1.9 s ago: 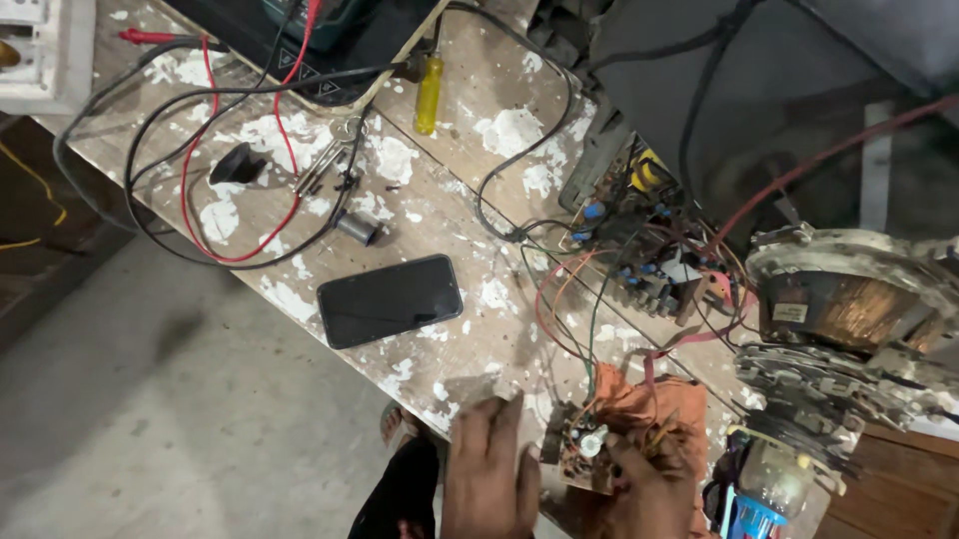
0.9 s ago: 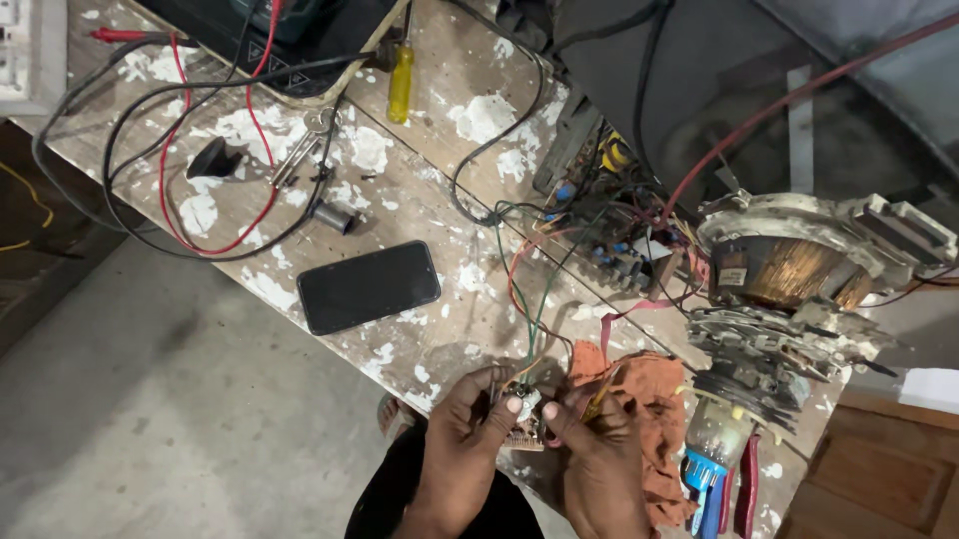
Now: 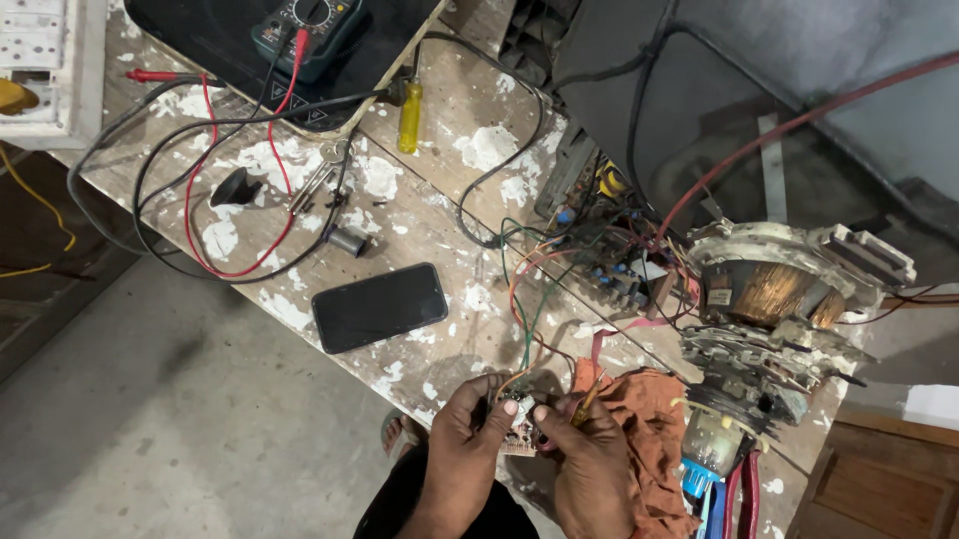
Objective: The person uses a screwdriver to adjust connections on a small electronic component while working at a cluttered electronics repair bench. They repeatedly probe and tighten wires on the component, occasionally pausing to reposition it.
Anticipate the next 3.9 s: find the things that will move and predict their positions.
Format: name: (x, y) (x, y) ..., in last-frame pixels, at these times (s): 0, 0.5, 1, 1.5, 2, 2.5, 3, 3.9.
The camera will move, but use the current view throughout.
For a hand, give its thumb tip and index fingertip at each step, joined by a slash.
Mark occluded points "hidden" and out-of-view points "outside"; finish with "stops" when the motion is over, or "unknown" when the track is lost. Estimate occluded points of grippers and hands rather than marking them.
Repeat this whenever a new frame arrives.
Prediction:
small circuit board with white socket: (518, 425) (504, 422) (496, 417) (489, 408) (489, 413) (501, 404) (484, 382) (484, 382)
small amber tester screwdriver: (586, 401) (567, 400) (559, 393) (549, 388) (588, 417) (599, 362) (580, 353) (578, 357)
thin orange and green wires: (524, 299) (524, 299) (524, 299) (524, 299) (524, 299) (524, 299) (524, 299) (509, 246)
left hand: (512, 403)/(512, 385) (494, 399)/(492, 377) (482, 393)/(478, 372) (475, 383)/(474, 364) (473, 389)/(471, 371) (486, 392)/(473, 358) (471, 316)/(463, 296) (476, 270)/(479, 271)
right hand: (545, 415)/(561, 405) (524, 410)/(542, 407) (513, 406)/(532, 404) (505, 395)/(520, 387) (575, 414)/(570, 409) (567, 388)/(571, 370) (548, 373)/(541, 367) (509, 395)/(517, 344)

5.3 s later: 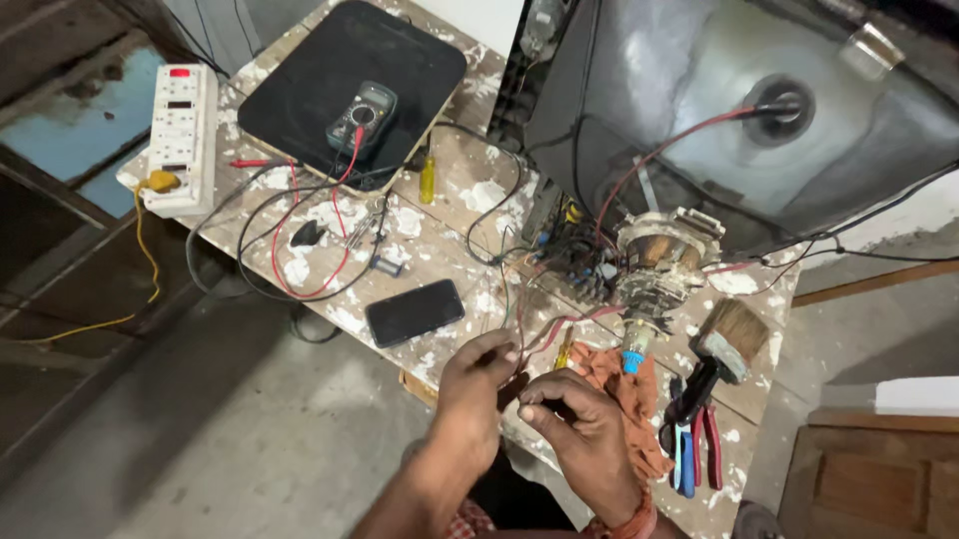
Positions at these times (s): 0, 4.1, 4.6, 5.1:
thin orange and green wires: (517, 322) (478, 317) (482, 319) (477, 298)
right hand: (523, 414)/(525, 404) (461, 390)/(460, 370) (457, 383)/(461, 352) (448, 361)/(458, 323)

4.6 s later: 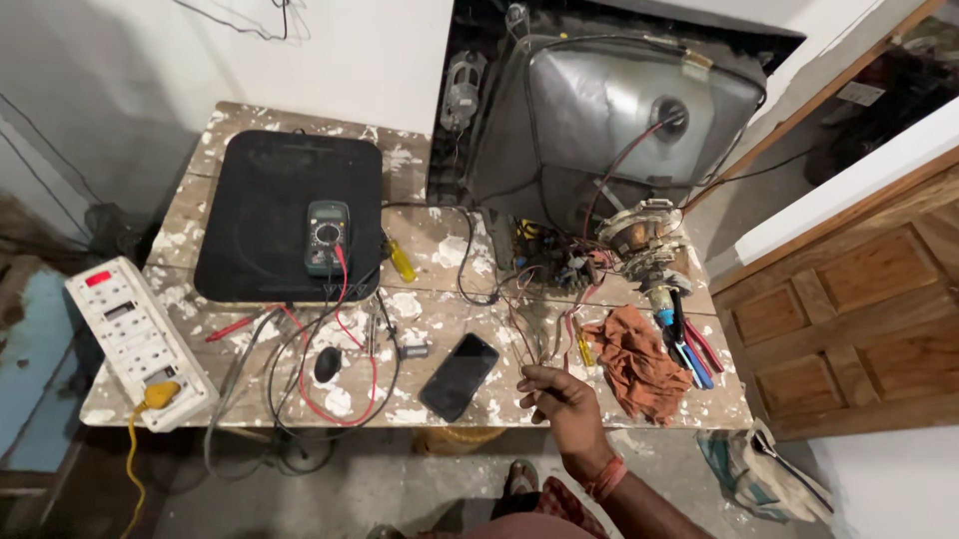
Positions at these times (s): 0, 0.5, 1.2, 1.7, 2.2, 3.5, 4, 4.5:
yellow-handled soldering iron: hidden outside (545, 350) hidden hidden (577, 330) (575, 327) (576, 322)
thin orange and green wires: (526, 341) (526, 326) (541, 289) hidden hidden (529, 266) stops
right hand: (540, 401)/(527, 375) (539, 385)/(524, 353) (547, 362)/(530, 342) (453, 324)/(439, 304) (522, 314)/(506, 300) (584, 344)/(577, 333) (581, 339)/(573, 332) (584, 335)/(577, 324)

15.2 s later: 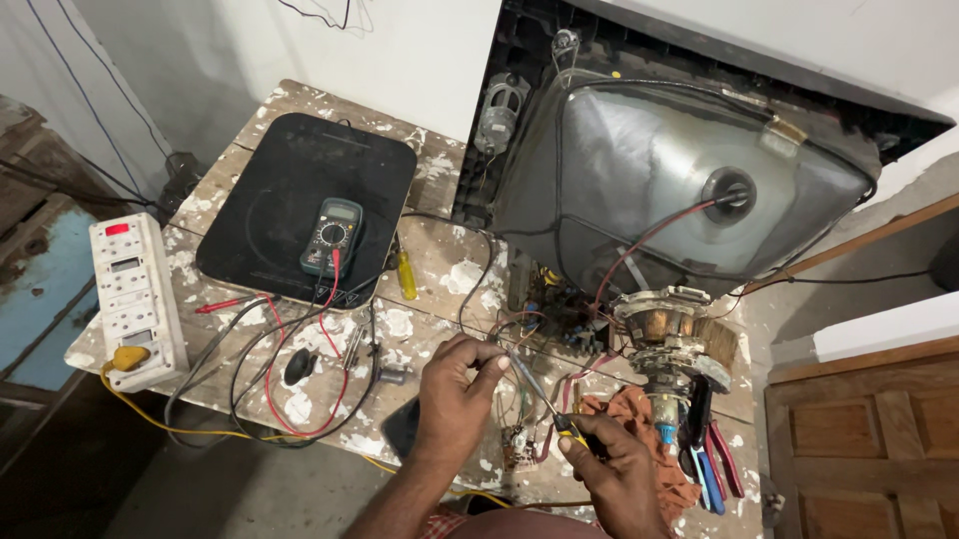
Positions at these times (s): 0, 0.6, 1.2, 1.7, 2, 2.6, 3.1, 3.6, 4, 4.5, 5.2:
thin orange and green wires: (511, 332) (509, 333) (510, 334) (511, 335) (510, 335) (511, 333) (511, 335) (512, 335) (512, 336) (514, 339) (523, 348)
left hand: (503, 362)/(500, 356) (505, 362)/(504, 357) (503, 364)/(499, 355) (503, 360)/(500, 356) (500, 357)/(496, 355) (501, 356)/(498, 357) (503, 362)/(501, 355) (504, 368)/(502, 361) (505, 369)/(503, 362) (505, 373)/(506, 370) (518, 382)/(514, 375)
right hand: (566, 443)/(563, 429) (571, 437)/(569, 420) (558, 443)/(555, 431) (560, 442)/(556, 433) (560, 442)/(555, 437) (564, 440)/(558, 433) (561, 445)/(557, 437) (560, 449)/(556, 439) (562, 450)/(557, 440) (561, 454)/(558, 447) (571, 464)/(566, 453)

